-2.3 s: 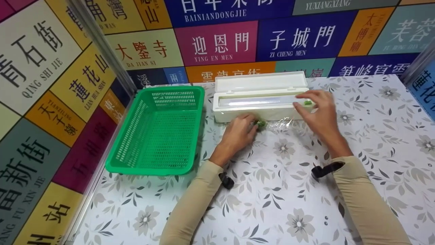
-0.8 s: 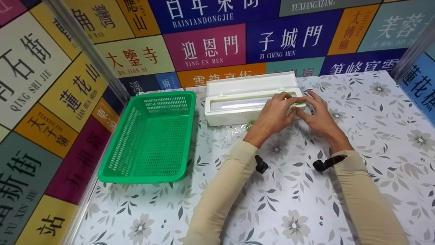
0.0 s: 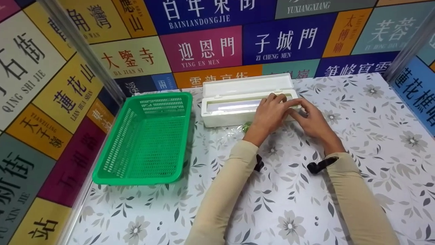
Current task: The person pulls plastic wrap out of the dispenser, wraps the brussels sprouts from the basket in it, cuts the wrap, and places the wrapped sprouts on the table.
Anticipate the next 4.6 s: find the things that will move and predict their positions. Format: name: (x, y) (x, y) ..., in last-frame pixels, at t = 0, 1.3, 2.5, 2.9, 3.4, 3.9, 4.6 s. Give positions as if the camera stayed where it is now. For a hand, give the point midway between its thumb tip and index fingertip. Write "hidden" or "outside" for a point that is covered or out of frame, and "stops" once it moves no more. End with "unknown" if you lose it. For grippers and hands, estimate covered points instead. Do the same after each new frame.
left hand: (299, 102) (270, 104) (239, 106) (236, 107) (230, 108) (229, 107) (215, 108)

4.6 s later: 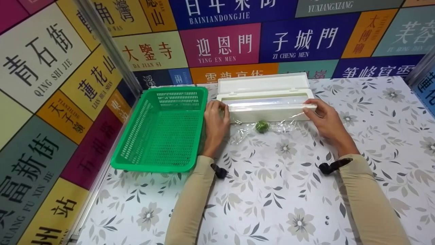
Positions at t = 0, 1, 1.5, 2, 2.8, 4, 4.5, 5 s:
clear plastic wrap sheet: (268, 123) (268, 123) (268, 123) (267, 122) (265, 122) (268, 129) stops
left hand: (230, 103) (227, 102) (247, 112) (235, 108) (233, 109) (235, 128) (234, 134) (237, 134)
right hand: (308, 104) (312, 101) (305, 106) (310, 101) (307, 106) (310, 130) (310, 137) (308, 135)

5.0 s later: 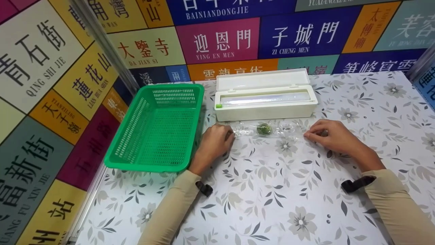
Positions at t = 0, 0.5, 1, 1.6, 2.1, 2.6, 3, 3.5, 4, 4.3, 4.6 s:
green brussels sprout: (264, 129) (264, 129) (265, 130) (262, 134) (263, 141) (266, 160) (264, 160) (265, 163) (266, 162) stops
clear plastic wrap sheet: (269, 131) (269, 131) (271, 132) (269, 136) (262, 147) (265, 167) (262, 165) (262, 160) (263, 155) (266, 153) (267, 153)
left hand: (236, 132) (240, 126) (269, 127) (265, 130) (262, 136) (267, 154) (270, 158) stops
right hand: (309, 132) (307, 123) (284, 120) (277, 128) (271, 140) (273, 157) (272, 169) (271, 165) (272, 160) (275, 153) (274, 154)

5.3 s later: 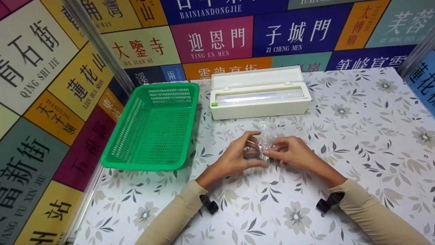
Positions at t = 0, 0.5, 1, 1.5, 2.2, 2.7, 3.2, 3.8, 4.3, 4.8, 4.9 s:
clear plastic wrap sheet: (264, 146) (263, 149) (262, 150) (261, 152) (261, 149) (264, 151) (260, 155) stops
left hand: (267, 145) (262, 147) (262, 146) (263, 146) (261, 147) (264, 147) (261, 146) (264, 148) (263, 150) stops
right hand: (269, 148) (269, 150) (270, 152) (268, 157) (269, 158) (266, 150) (265, 148) (266, 148) (265, 153) (266, 159) (266, 160)

